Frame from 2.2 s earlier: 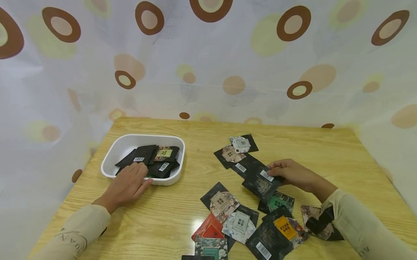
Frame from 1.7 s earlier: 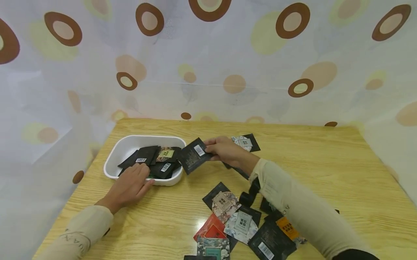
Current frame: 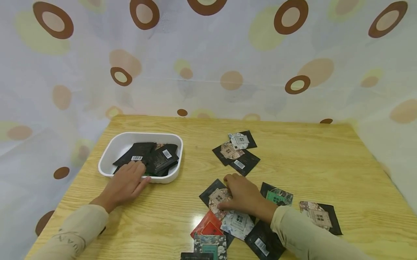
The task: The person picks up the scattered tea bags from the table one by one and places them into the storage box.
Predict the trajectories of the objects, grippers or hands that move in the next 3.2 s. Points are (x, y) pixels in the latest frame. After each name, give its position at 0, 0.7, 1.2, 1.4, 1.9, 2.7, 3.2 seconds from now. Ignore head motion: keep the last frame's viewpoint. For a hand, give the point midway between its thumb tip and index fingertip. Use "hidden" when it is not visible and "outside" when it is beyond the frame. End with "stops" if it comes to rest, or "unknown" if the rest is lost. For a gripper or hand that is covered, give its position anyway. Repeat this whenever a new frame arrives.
pink floral and black tea bag: (218, 198) (190, 157) (156, 152) stops
red and black tea bag: (209, 227) (209, 227) (209, 227) (209, 227) (209, 227) (206, 227) (186, 167)
right hand: (225, 191) (203, 154) (176, 151) (181, 152) (213, 195) (212, 218) (202, 162)

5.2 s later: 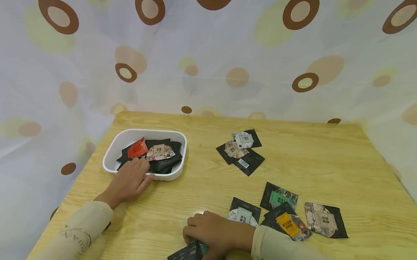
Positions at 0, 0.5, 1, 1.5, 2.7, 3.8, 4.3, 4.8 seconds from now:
teal label floral tea bag: (204, 248) (217, 241) (175, 143) (151, 144) (150, 151) stops
black tea bag with barcode: (186, 253) (186, 253) (186, 253) (186, 253) (185, 251) (167, 153) (167, 159) (167, 159)
right hand: (198, 250) (205, 215) (191, 135) (164, 141) (186, 240) (178, 145) (226, 139) (253, 152)

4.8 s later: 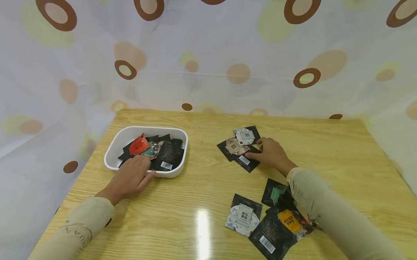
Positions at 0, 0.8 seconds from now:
black tea bag with barcode: (249, 159) (215, 141)
right hand: (254, 149) (238, 135)

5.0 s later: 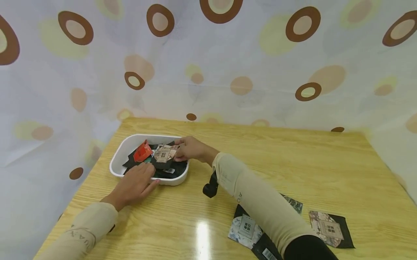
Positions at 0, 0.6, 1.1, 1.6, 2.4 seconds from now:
pink floral and black tea bag: (165, 155) (158, 150) stops
white floral and black tea bag: (246, 227) (246, 227) (243, 225) (201, 162) (164, 159)
right hand: (181, 147) (232, 174) (245, 216) (210, 160) (196, 138)

